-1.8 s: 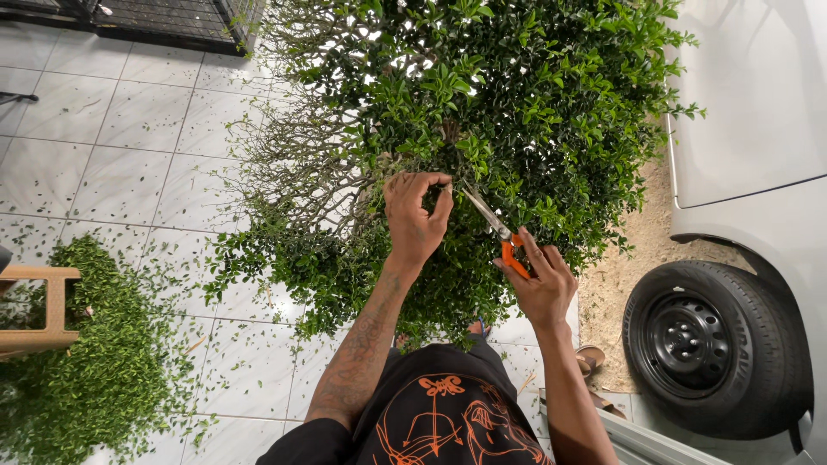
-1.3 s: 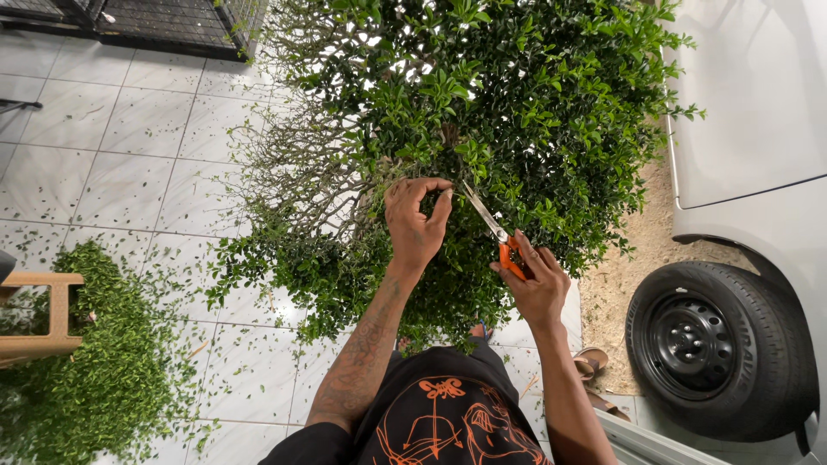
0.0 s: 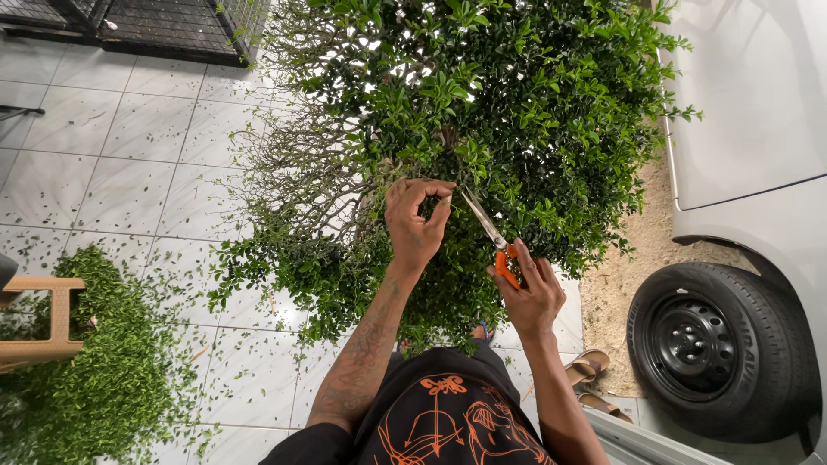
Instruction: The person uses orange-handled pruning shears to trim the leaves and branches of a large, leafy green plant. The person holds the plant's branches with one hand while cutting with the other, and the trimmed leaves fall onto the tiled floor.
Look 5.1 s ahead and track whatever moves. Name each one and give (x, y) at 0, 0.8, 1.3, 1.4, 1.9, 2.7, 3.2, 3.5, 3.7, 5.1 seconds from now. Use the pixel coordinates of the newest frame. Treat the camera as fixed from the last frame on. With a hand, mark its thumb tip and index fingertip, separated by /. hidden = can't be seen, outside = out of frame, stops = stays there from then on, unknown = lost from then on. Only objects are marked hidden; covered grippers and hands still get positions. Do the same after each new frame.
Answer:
left hand: (446, 190)/(449, 189) (445, 190)/(446, 191) (446, 191)/(447, 191) (445, 191)/(446, 190) (444, 190)/(445, 193) (441, 185)/(443, 190) (442, 186)/(444, 190) (444, 186)/(444, 187) (456, 191)/(449, 177) (458, 189)/(447, 161)

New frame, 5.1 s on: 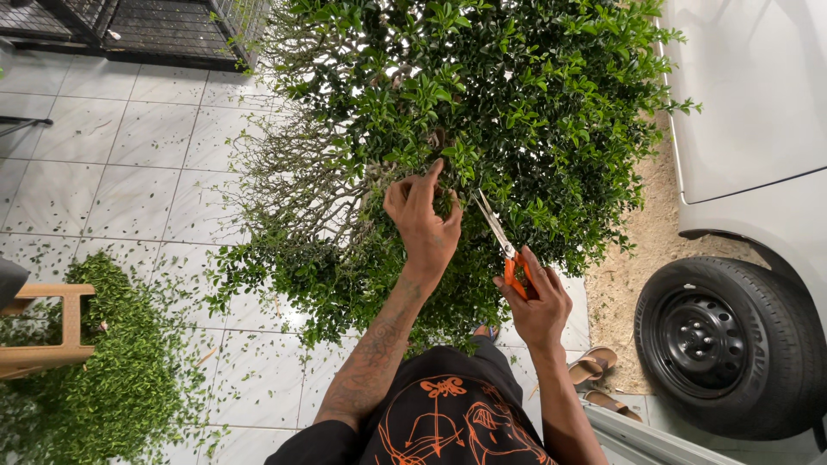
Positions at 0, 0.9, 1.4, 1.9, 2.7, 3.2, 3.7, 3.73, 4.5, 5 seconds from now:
right hand: (494, 280)/(523, 251) (496, 286)/(524, 256) (497, 288)/(527, 257) (497, 290)/(527, 259) (503, 284)/(531, 246) (498, 277)/(518, 237) (496, 278)/(516, 242) (497, 278)/(518, 240) (492, 280)/(517, 245) (486, 274)/(509, 239)

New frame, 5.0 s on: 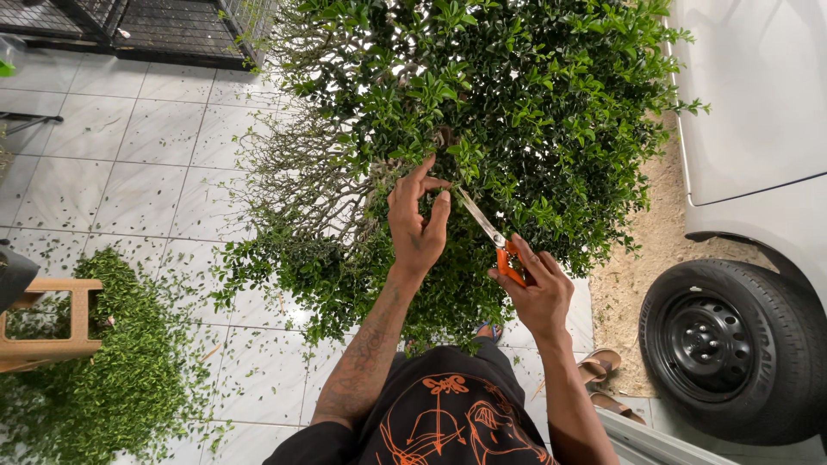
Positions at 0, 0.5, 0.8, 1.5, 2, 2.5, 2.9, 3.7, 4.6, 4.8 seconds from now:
orange-handled pruning shears: (499, 240) (496, 236) (508, 238) (501, 248) (490, 239) (490, 234) (506, 235) (519, 251) (490, 239) (492, 239)
left hand: (443, 192)/(431, 158) (444, 193)/(432, 159) (442, 200)/(432, 159) (426, 191)/(410, 162) (427, 194)/(413, 163) (426, 196)/(412, 164) (427, 194)/(411, 161) (434, 205)/(418, 168) (435, 189)/(437, 194) (436, 188)/(435, 195)
right hand: (489, 272)/(513, 238) (486, 267)/(508, 234) (492, 270)/(518, 235) (493, 286)/(517, 248) (485, 279)/(505, 237) (488, 274)/(507, 236) (497, 275)/(519, 235) (512, 287)/(531, 251) (485, 276)/(508, 239) (486, 281)/(510, 241)

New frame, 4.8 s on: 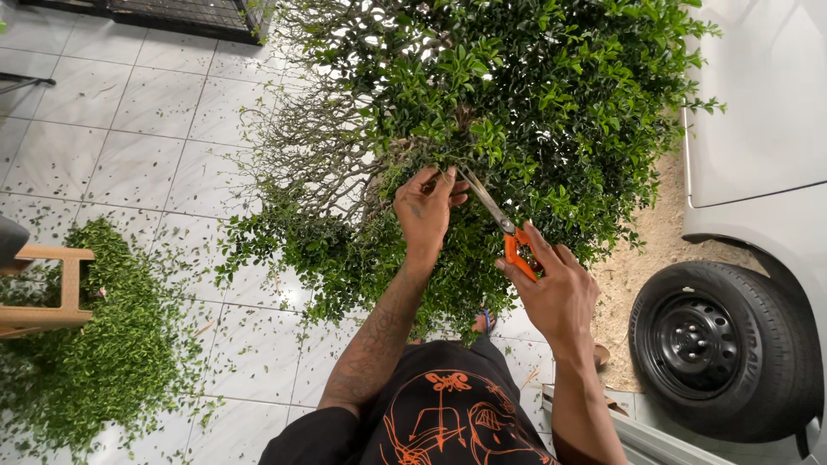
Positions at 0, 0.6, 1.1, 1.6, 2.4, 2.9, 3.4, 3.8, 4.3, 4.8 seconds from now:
right hand: (500, 267)/(526, 229) (506, 262)/(531, 222) (507, 258)/(532, 219) (498, 253)/(524, 215) (507, 253)/(534, 211) (508, 255)/(532, 212) (504, 251)/(527, 210) (502, 252)/(525, 213) (510, 255)/(533, 213) (512, 262)/(535, 219)

